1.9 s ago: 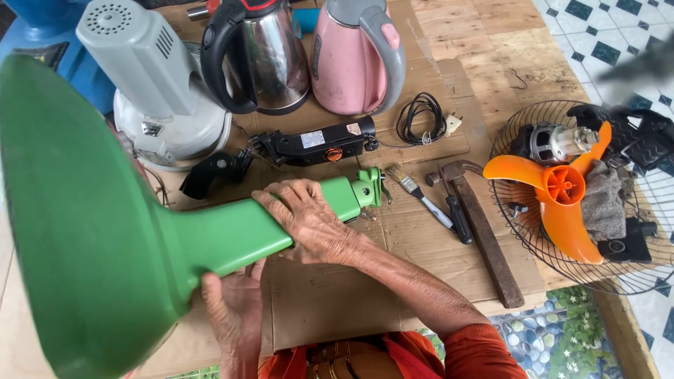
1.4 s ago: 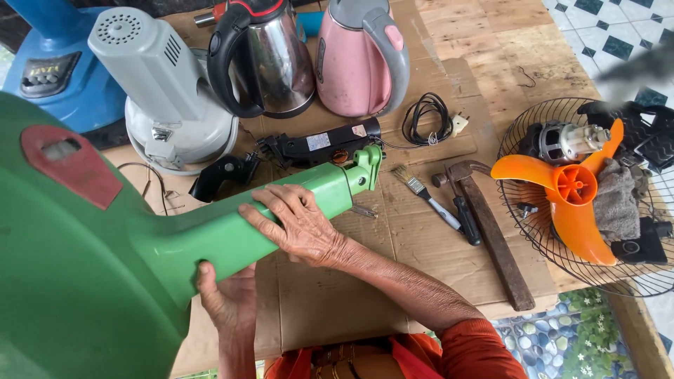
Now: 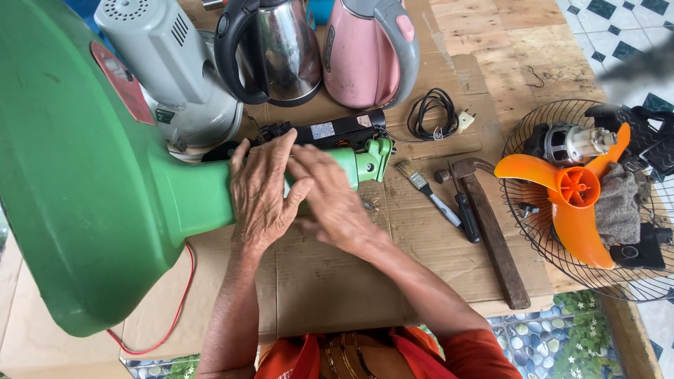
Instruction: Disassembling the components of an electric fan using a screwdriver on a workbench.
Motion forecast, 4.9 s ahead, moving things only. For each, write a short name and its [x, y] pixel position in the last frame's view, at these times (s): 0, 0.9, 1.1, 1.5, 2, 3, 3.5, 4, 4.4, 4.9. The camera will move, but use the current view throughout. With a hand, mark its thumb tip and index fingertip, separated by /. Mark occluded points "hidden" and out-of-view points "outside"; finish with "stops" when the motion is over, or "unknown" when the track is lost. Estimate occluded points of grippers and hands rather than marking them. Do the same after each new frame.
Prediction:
green plastic fan stand: [132, 189] [138, 182] [139, 182] [148, 181] [138, 188] [124, 189] [121, 191] [132, 195] [137, 195] [139, 197]
black-handled screwdriver: [461, 201] [461, 201] [461, 201] [461, 201] [470, 202] [404, 199] [395, 181] [394, 197] [393, 198] [408, 198]
left hand: [314, 181]/[293, 129] [314, 202]/[309, 148] [314, 202]/[308, 150] [315, 200]/[302, 146] [313, 207]/[308, 157] [310, 208]/[307, 156] [307, 213]/[305, 152] [306, 212]/[311, 164] [304, 214]/[313, 170] [307, 215]/[316, 169]
right hand: [299, 221]/[286, 159] [384, 233]/[391, 218] [440, 219]/[448, 206] [463, 233]/[474, 222] [474, 228]/[488, 221] [421, 216]/[411, 209] [418, 181]/[418, 183] [419, 209]/[420, 202] [417, 209]/[417, 212] [410, 208]/[422, 210]

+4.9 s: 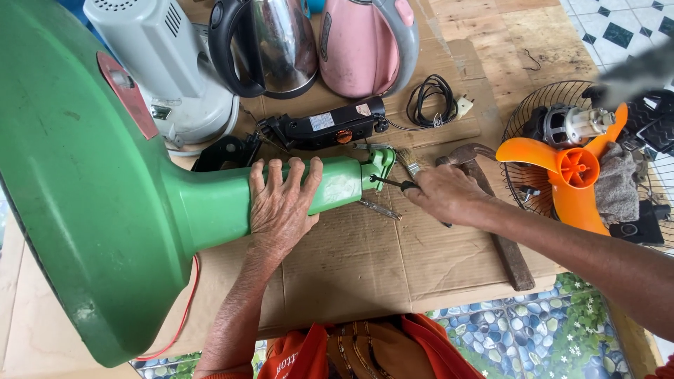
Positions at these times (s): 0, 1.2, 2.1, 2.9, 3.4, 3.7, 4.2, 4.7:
black-handled screwdriver: [410, 188] [393, 182] [408, 193] [402, 181] [410, 197] [406, 192] [405, 191] [406, 175]
right hand: [410, 199]/[422, 201] [419, 189]/[410, 188] [404, 204]/[416, 212] [423, 184]/[425, 183] [412, 208]/[413, 210] [409, 203]/[417, 214] [413, 207]/[427, 205] [418, 177]/[424, 171]

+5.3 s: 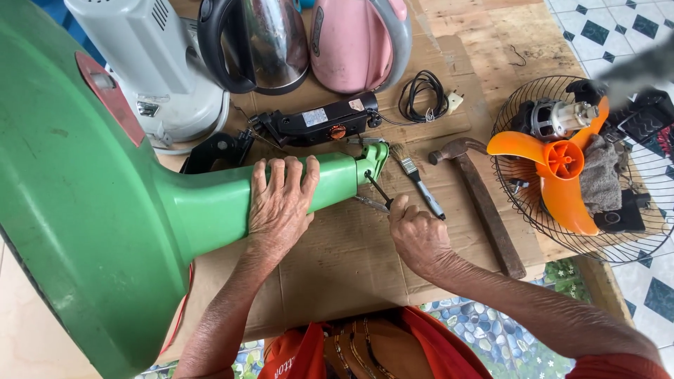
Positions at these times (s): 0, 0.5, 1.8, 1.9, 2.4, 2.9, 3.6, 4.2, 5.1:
black-handled screwdriver: [391, 204] [394, 202] [391, 197] [388, 203] [391, 206] [371, 209] [386, 214] [392, 211] [404, 198]
right hand: [394, 218]/[406, 199] [398, 222]/[406, 206] [395, 205]/[392, 203] [386, 217]/[382, 212] [392, 213]/[400, 197] [355, 241]/[363, 212] [390, 227]/[378, 225] [398, 218]/[383, 221] [405, 208]/[403, 215]

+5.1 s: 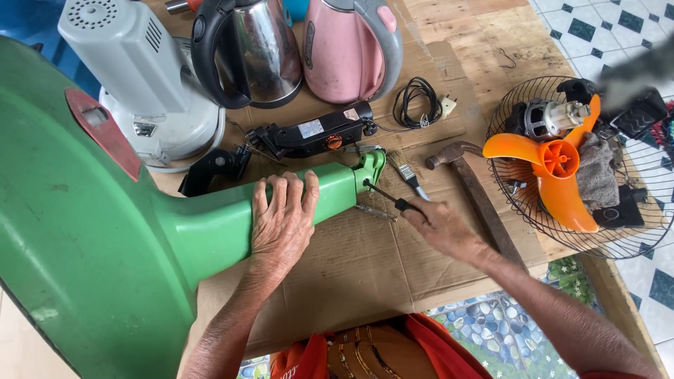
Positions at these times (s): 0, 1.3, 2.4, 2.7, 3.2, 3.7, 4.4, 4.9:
black-handled screwdriver: [403, 205] [403, 183] [402, 192] [402, 189] [382, 184] [402, 205] [400, 188] [397, 189]
right hand: [405, 215]/[403, 222] [420, 186]/[425, 182] [407, 202]/[424, 199] [407, 196]/[423, 191] [404, 183]/[409, 186] [401, 215]/[409, 213] [417, 197]/[422, 194] [413, 194]/[412, 186]

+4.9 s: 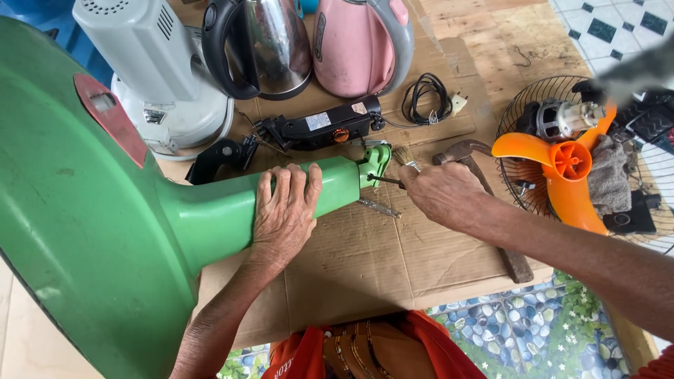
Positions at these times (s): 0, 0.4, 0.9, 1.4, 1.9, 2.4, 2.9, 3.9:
green plastic fan stand: [135, 214] [136, 215] [137, 215] [137, 215] [132, 218] [130, 215] [93, 179] [90, 193]
black-handled screwdriver: [402, 184] [409, 192] [403, 194] [406, 186] [408, 195] [410, 207] [440, 188] [428, 193]
left hand: [305, 211]/[312, 168] [307, 214]/[314, 169] [305, 209]/[313, 169] [304, 205]/[313, 169] [303, 206]/[311, 170] [297, 213]/[309, 166] [269, 204]/[265, 134] [277, 217]/[273, 142]
right hand: [418, 190]/[418, 182] [411, 196]/[419, 210] [406, 207]/[418, 208] [428, 195]/[427, 189] [406, 205]/[425, 205] [411, 229]/[417, 208] [447, 208]/[456, 187] [412, 204]/[423, 181]

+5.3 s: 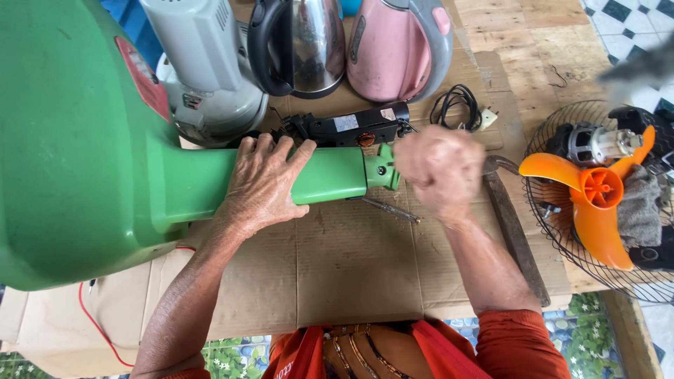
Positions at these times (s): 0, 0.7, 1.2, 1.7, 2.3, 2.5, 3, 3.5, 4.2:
black-handled screwdriver: hidden [393, 169] [389, 170] [386, 171] [421, 176] [389, 176] [380, 173] [400, 170] [436, 171]
right hand: [430, 152]/[430, 185] [435, 148]/[425, 181] [421, 158]/[413, 189] [413, 162]/[412, 194] [487, 169]/[466, 195] [450, 156]/[436, 188] [457, 178]/[451, 201] [432, 146]/[435, 174] [491, 171]/[489, 196]

